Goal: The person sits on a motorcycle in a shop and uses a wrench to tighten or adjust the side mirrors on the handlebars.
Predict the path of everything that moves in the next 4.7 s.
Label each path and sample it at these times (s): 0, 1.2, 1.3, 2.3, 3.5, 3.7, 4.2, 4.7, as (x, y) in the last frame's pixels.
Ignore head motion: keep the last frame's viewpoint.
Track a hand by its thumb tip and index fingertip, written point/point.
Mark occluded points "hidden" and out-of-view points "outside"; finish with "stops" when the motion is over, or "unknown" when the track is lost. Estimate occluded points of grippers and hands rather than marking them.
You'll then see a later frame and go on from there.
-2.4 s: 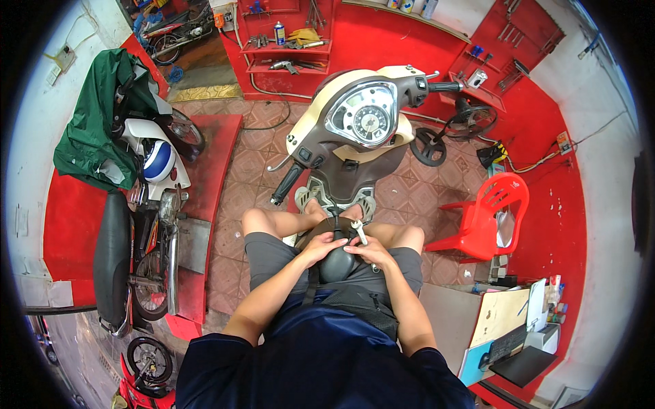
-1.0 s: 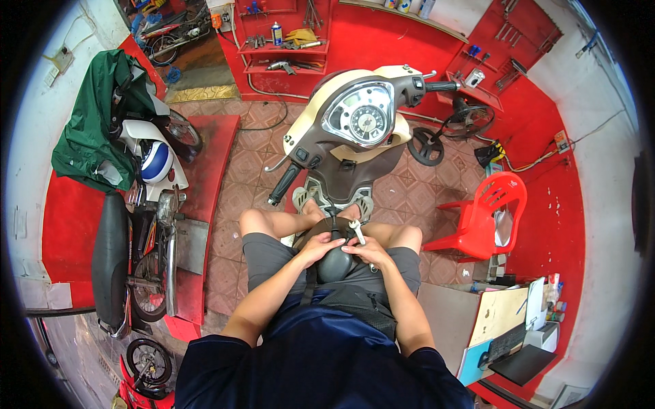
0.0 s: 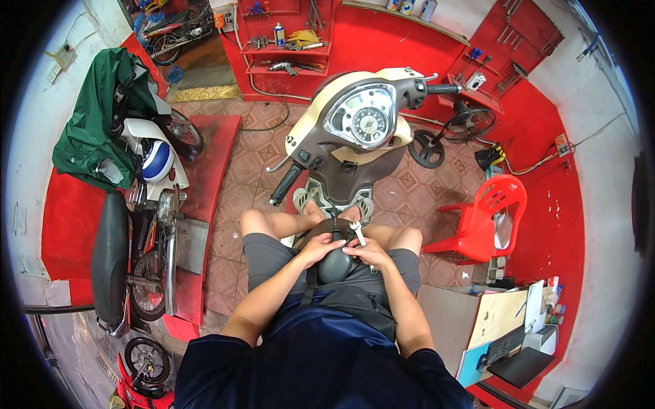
black side mirror: (335, 262) (367, 252) (368, 253) (246, 63) (235, 94) (219, 112) (218, 171) (262, 140)
silver combination wrench: (361, 238) (388, 226) (388, 226) (378, 236) stops
left hand: (343, 242)/(341, 238) (341, 231)/(356, 216) (340, 233)/(354, 218) (269, 100)/(268, 96) (267, 115)/(268, 111) (260, 120)/(262, 118) (270, 135)/(263, 133) (282, 137)/(285, 125)
right hand: (346, 249)/(351, 249) (370, 245)/(373, 235) (370, 246)/(373, 235) (374, 226)/(359, 233) (367, 230)/(358, 235) (364, 234)/(359, 236) stops

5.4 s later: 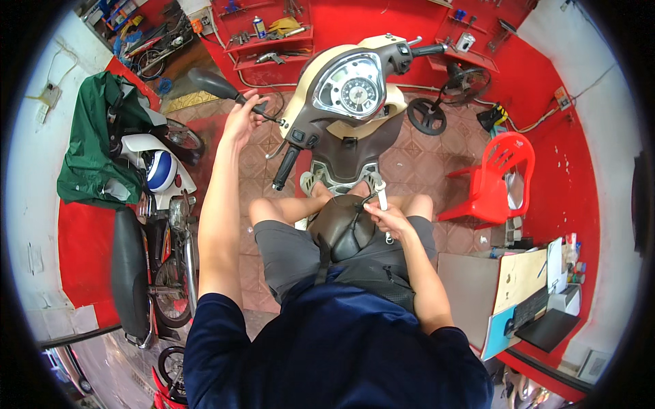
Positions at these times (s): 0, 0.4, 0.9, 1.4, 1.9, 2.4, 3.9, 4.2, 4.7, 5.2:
black side mirror: (217, 86) (200, 146) (254, 104) (231, 63) (225, 156) (214, 106) (219, 94) (220, 164) (204, 112) (273, 56)
left hand: (257, 97)/(263, 98) (247, 123)/(248, 118) (273, 112)/(267, 110) (262, 94)/(265, 101) (263, 127)/(261, 117) (253, 106)/(257, 102) (259, 100)/(256, 98) (261, 129)/(257, 119) (258, 108)/(258, 103) (278, 106)/(265, 99)
right hand: (368, 206)/(370, 211) (368, 206)/(370, 212) (367, 207)/(370, 212) (365, 209)/(369, 213) (363, 210)/(367, 214) (367, 209)/(372, 213) (367, 209)/(372, 213) (364, 209)/(370, 212) (365, 210)/(372, 213) (356, 214)/(364, 217)

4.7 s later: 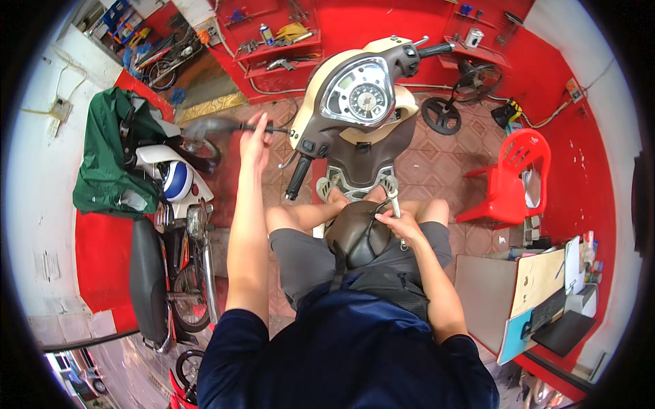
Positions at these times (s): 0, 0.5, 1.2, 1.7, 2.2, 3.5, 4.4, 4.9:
black side mirror: (212, 127) (275, 68) (280, 76) (213, 137) (211, 153) (223, 172) (231, 173) (228, 176)
left hand: (265, 119)/(265, 114) (285, 117)/(271, 111) (280, 121)/(275, 115) (263, 131)/(261, 124) (272, 134)/(264, 129) (264, 126)/(272, 124) (279, 124)/(277, 117) (272, 119)/(281, 133)

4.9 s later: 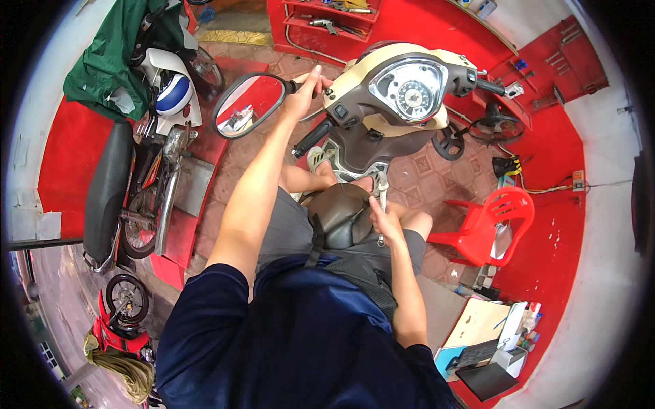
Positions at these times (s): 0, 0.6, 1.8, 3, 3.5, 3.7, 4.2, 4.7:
black side mirror: (250, 105) (249, 105) (249, 105) (248, 110) (241, 97) (238, 96) (242, 101) (244, 101)
silver combination wrench: (383, 204) (376, 195) (381, 193) (352, 132) (346, 114) (342, 114) (338, 110) (329, 109)
silver combination wrench: hidden (368, 167) (348, 175) (310, 140) (297, 125) (292, 125) (294, 130) (298, 124)
left hand: (318, 69)/(319, 87) (367, 169)/(374, 167) (358, 163)/(361, 159) (295, 72)/(305, 80) (298, 76)/(313, 78) (295, 76)/(309, 77) (299, 77)/(310, 76) (298, 68)/(305, 76)
right hand: (373, 200)/(373, 206) (379, 180)/(372, 181) (383, 180)/(372, 183) (355, 138)/(346, 136) (349, 120)/(340, 121) (346, 119)/(338, 120) (341, 113)/(334, 116) (330, 109)/(324, 115)

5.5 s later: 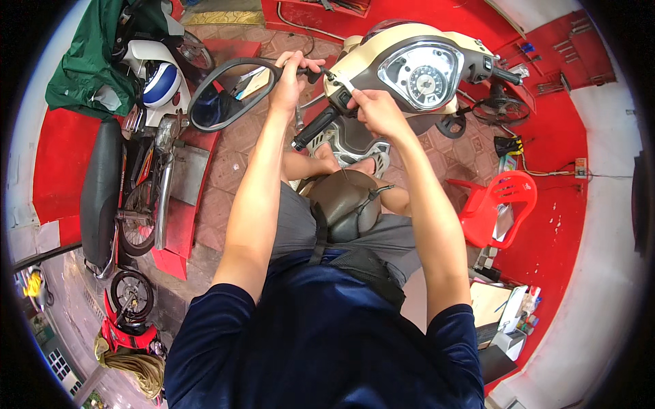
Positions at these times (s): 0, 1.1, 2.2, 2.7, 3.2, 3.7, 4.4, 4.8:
silver combination wrench: (350, 90) (335, 93) (328, 93) (327, 93) (342, 102) (322, 91) stops
left hand: (297, 51)/(303, 63) (310, 57)/(311, 65) (315, 69)/(311, 65) (312, 68)/(307, 64) (306, 57)/(308, 71) (305, 52)/(303, 70) (298, 49)/(304, 67) (297, 49)/(303, 68)
right hand: (356, 92)/(353, 109) (337, 93)/(328, 107) (330, 95)/(317, 108) (328, 95)/(315, 106) (343, 104)/(332, 119) (321, 95)/(309, 105) stops

